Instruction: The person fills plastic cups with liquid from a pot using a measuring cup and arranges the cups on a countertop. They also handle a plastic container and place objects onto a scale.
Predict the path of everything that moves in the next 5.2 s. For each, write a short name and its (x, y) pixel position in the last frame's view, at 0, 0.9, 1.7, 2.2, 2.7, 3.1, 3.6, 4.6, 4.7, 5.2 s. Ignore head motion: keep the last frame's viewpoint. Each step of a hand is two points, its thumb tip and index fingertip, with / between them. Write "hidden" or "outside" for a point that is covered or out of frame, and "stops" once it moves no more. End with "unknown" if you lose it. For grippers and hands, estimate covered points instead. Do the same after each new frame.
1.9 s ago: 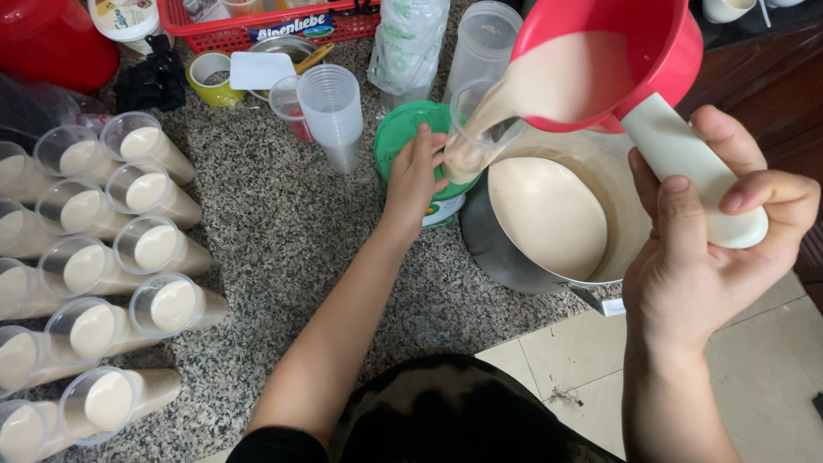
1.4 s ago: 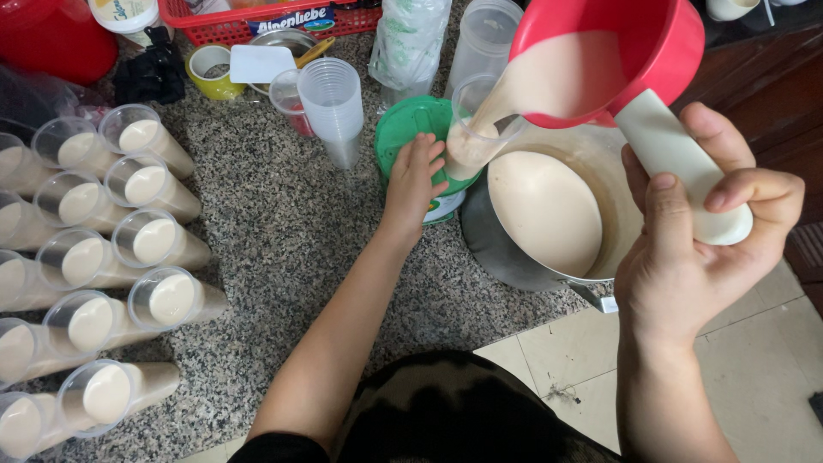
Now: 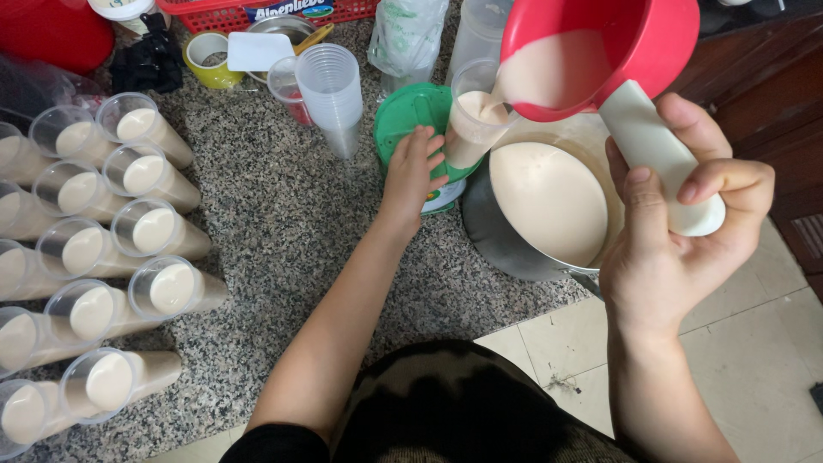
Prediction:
red measuring scoop with white handle: (611, 69) (609, 67) (636, 71) (604, 180) (539, 182) (522, 176) (534, 180) (578, 192) (555, 189) (542, 212)
clear plastic cup: (478, 116) (478, 116) (478, 113) (491, 107) (252, 285) (180, 369) stops
clear plastic cup: hidden hidden hidden hidden hidden hidden (345, 68) (338, 80) (333, 74) (368, 17)
left hand: (418, 128)/(429, 131) (421, 131)/(428, 133) (459, 149)/(425, 109) (519, 127)/(427, 52) (299, 263)/(173, 297) (224, 330)/(128, 396) (306, 297)/(270, 308) (318, 84)/(318, 101) (314, 75)/(317, 93) (338, 32)/(338, 49)
right hand: (636, 161)/(677, 192) (629, 157)/(677, 186) (705, 160)/(747, 177) (673, 205)/(688, 219) (591, 167)/(600, 171) (564, 157)/(560, 160) (585, 165)/(589, 167) (575, 214)/(570, 202) (560, 216)/(556, 210) (634, 224)/(636, 216)

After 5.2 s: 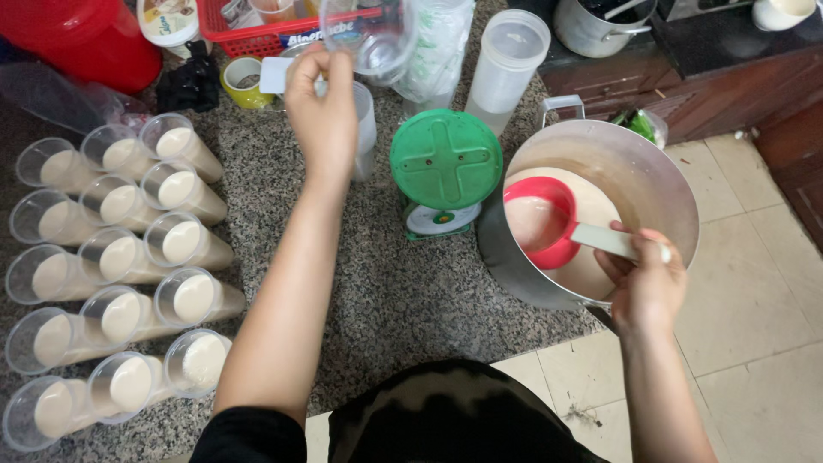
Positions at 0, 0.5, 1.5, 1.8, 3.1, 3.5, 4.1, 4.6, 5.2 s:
red measuring scoop with white handle: (547, 224) (604, 203) (626, 89) (617, 87) (600, 85) (594, 86) (594, 83) (588, 84) (599, 83)
clear plastic cup: (369, 36) (466, 120) (485, 135) (484, 133) stops
left hand: (341, 50)/(342, 65) (437, 110)/(436, 126) (465, 118)/(465, 136) (461, 119)/(465, 135) (415, 130)/(441, 139) (414, 129)/(440, 139) (416, 128)/(442, 138) (418, 129)/(443, 137) (431, 141)/(433, 132)
right hand: (640, 239)/(644, 231) (739, 262)/(757, 269) (736, 203)/(799, 233) (720, 203)/(780, 237) (661, 196)/(712, 228) (649, 195)/(697, 230) (633, 194)/(679, 231) (629, 197)/(672, 233) (682, 193)/(720, 218)

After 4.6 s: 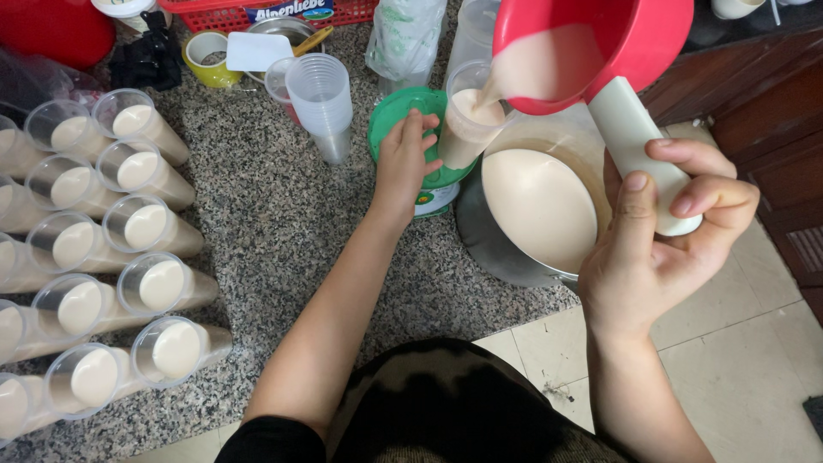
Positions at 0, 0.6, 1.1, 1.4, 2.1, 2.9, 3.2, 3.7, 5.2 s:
red measuring scoop with white handle: (602, 64) (610, 64) (590, 144) (546, 175) (543, 178) (537, 175) (523, 176) (532, 191) (587, 195)
clear plastic cup: (473, 117) (473, 117) (478, 103) (442, 86) (252, 163) (196, 111) stops
clear plastic cup: hidden hidden hidden hidden (346, 92) (346, 92) (346, 92) (336, 96) (465, 121)
left hand: (413, 114)/(436, 123) (425, 127)/(425, 118) (507, 127)/(430, 54) (476, 108)/(367, 37) (283, 159)/(225, 170) (268, 118)/(230, 136) (323, 97)/(306, 94) (317, 95)/(312, 113) (442, 100)/(439, 119)
right hand: (638, 174)/(677, 207) (687, 170)/(720, 193) (675, 195)/(679, 213) (581, 186)/(602, 195) (541, 195)/(563, 192) (548, 187)/(576, 183) (563, 177)/(586, 164) (564, 194)/(567, 184) (689, 242)/(703, 251)

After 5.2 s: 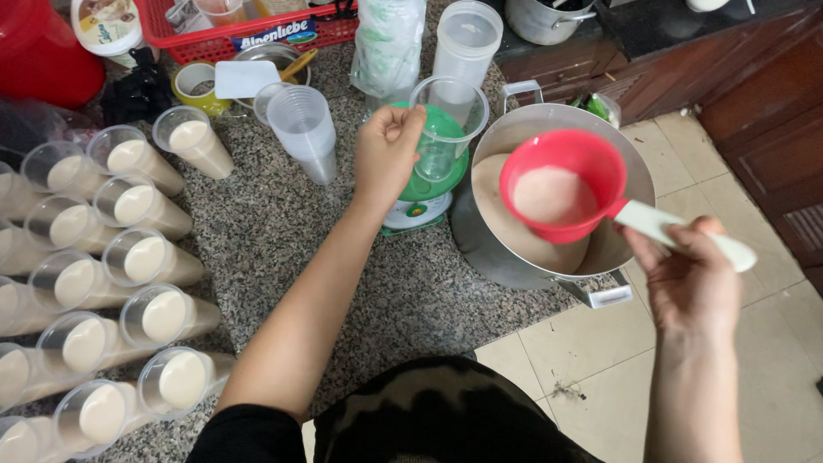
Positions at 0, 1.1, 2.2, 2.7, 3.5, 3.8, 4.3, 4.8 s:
red measuring scoop with white handle: (572, 189) (557, 70) (532, 72) (530, 71) (549, 70) (595, 137) (566, 201) (573, 191)
left hand: (420, 107)/(420, 126) (436, 111)/(432, 135) (399, 128)/(421, 143) (394, 130)/(417, 145) (402, 159)/(399, 159) (506, 243)/(470, 250) (511, 265)/(483, 255) (505, 275)/(454, 241)
right hand: (676, 228)/(691, 236) (598, 158)/(645, 166) (550, 169)/(579, 178) (537, 173)/(564, 189) (599, 170)/(642, 174) (687, 201)/(713, 206) (591, 245)/(597, 238) (594, 277)/(588, 271)

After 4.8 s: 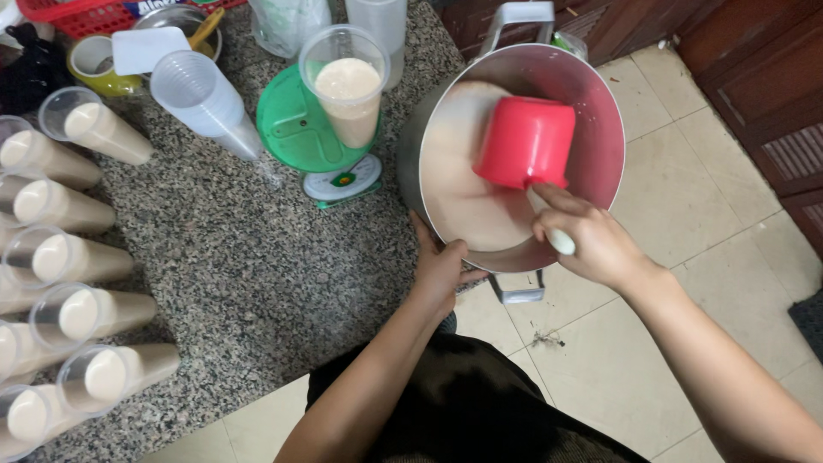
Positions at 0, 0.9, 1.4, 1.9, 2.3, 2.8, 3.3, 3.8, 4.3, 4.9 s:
red measuring scoop with white handle: (527, 148) (546, 170) (581, 76) (504, 33) (459, 21) (458, 8) (477, 17) (508, 29) (495, 103) (494, 110)
large metal pot: (514, 159) (500, 154) (478, 164) stops
clear plastic cup: (347, 86) (347, 86) (347, 86) (347, 86) (347, 86) (347, 86) (347, 86) (345, 79) (311, 62) (100, 186)
left hand: (463, 245)/(411, 213) (454, 211)/(418, 186) (454, 200)/(432, 202) (362, 146)/(315, 95) (362, 146)/(316, 96) (357, 152)/(309, 107) (354, 151)/(304, 110) (389, 118)/(290, 45) (385, 82)/(238, 2) (161, 172)/(70, 190)
right hand: (555, 240)/(547, 235) (661, 239)/(674, 235) (746, 197)/(772, 198) (650, 152)/(696, 133) (600, 142)/(647, 114) (583, 134)/(633, 104) (624, 119)/(669, 105) (654, 132)/(692, 123) (595, 165)/(621, 157) (582, 162)/(571, 132)

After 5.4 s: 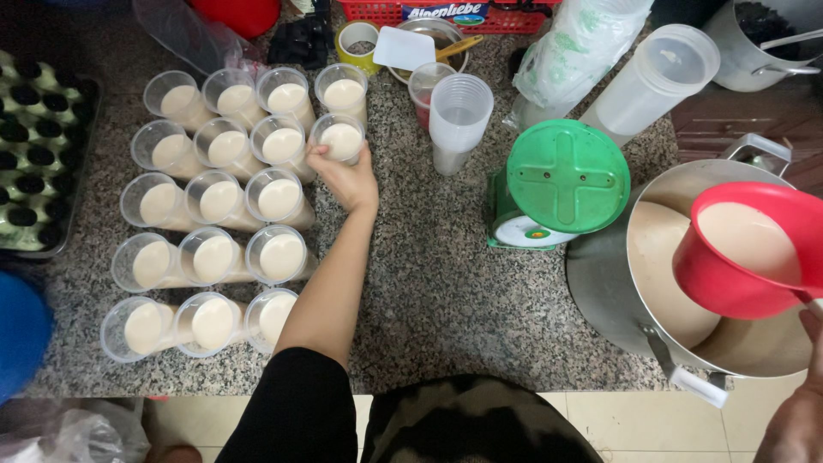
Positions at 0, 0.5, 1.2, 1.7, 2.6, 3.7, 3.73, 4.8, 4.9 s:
red measuring scoop with white handle: (755, 251) (784, 262) (792, 274) outside outside outside outside outside outside
clear plastic cup: (460, 111) (463, 100) (460, 61) (624, 144) (616, 162) (608, 156) stops
left hand: (364, 143)/(324, 145) (453, 111)/(446, 97) (465, 78)/(462, 75) (597, 158)/(606, 147) (569, 204)/(560, 149) (532, 209)/(531, 153) (531, 209)/(530, 154) (517, 218)/(516, 168) (517, 220)/(515, 168)
right hand: outside/(815, 304) outside outside outside outside outside outside outside outside

